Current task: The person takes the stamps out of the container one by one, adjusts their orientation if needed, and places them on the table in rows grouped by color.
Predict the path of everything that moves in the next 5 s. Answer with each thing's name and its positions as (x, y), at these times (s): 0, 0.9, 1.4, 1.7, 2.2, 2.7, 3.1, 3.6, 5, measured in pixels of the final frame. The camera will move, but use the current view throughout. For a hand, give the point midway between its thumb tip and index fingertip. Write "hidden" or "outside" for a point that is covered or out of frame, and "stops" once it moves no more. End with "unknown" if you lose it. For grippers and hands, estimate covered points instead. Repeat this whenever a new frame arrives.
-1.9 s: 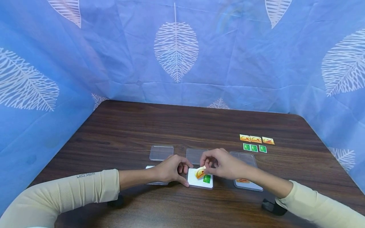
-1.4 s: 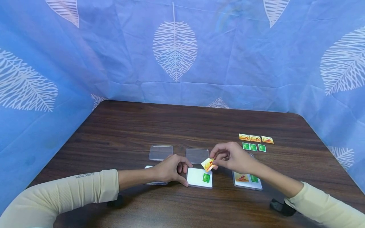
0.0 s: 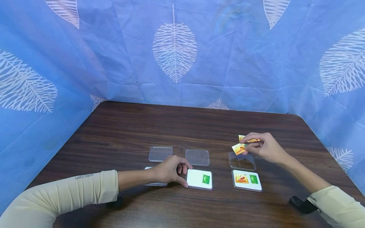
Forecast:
yellow-orange stamp: (239, 149) (264, 140) (274, 139) (277, 138) (278, 141) stops
right hand: (247, 146) (273, 137) (283, 136) (286, 135) (288, 139) (286, 141) (286, 141) (285, 141) (214, 174)

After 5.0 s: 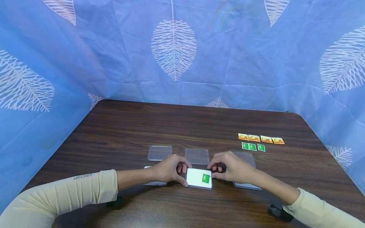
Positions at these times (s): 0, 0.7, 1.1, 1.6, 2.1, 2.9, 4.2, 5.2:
green stamp: (206, 179) (206, 178) (206, 178) (206, 178) (207, 177) (213, 169) (219, 163) (235, 151)
right hand: (214, 173) (211, 179) (210, 179) (211, 178) (211, 174) (218, 167) (226, 163) (243, 151)

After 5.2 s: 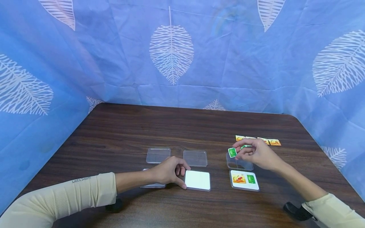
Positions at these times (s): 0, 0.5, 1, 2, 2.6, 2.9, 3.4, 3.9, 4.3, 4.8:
green stamp: (233, 153) (243, 149) (259, 146) (268, 149) stops
left hand: (192, 180) (192, 180) (192, 180) (192, 180) (192, 180) (192, 180) (192, 180) (197, 175) (221, 173) (236, 176)
right hand: (240, 152) (250, 148) (268, 144) (274, 147) (273, 148) (273, 148) (271, 151) (263, 160) (259, 160) (258, 158)

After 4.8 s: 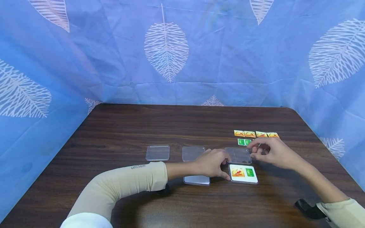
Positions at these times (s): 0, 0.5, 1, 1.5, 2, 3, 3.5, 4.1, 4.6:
yellow-orange stamp: (238, 173) (238, 173) (238, 173) (237, 172) (238, 171) (251, 158) (253, 156) (259, 150) (266, 146)
right hand: (255, 152) (250, 152) (243, 164) (240, 172) (243, 168) (255, 154) (258, 152) (267, 146) (275, 142)

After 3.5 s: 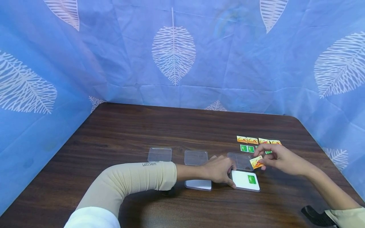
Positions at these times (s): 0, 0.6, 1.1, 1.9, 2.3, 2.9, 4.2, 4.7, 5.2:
yellow-orange stamp: (257, 163) (263, 157) (270, 153) (280, 151) (280, 151) (292, 145) (287, 143) stops
right hand: (262, 159) (271, 153) (279, 149) (289, 149) (289, 149) (300, 142) (294, 143) stops

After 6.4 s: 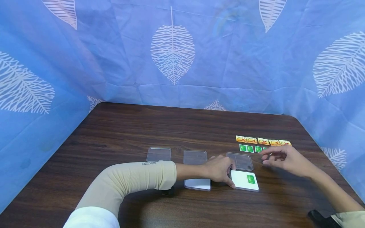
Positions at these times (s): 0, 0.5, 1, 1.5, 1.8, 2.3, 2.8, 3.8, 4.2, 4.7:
green stamp: (251, 179) (251, 179) (250, 179) (251, 179) (251, 179) (252, 180) (256, 172) (278, 155) (282, 153) (280, 152)
right hand: (268, 159) (258, 174) (254, 178) (254, 179) (254, 180) (255, 177) (261, 169) (285, 154) (290, 153) (287, 150)

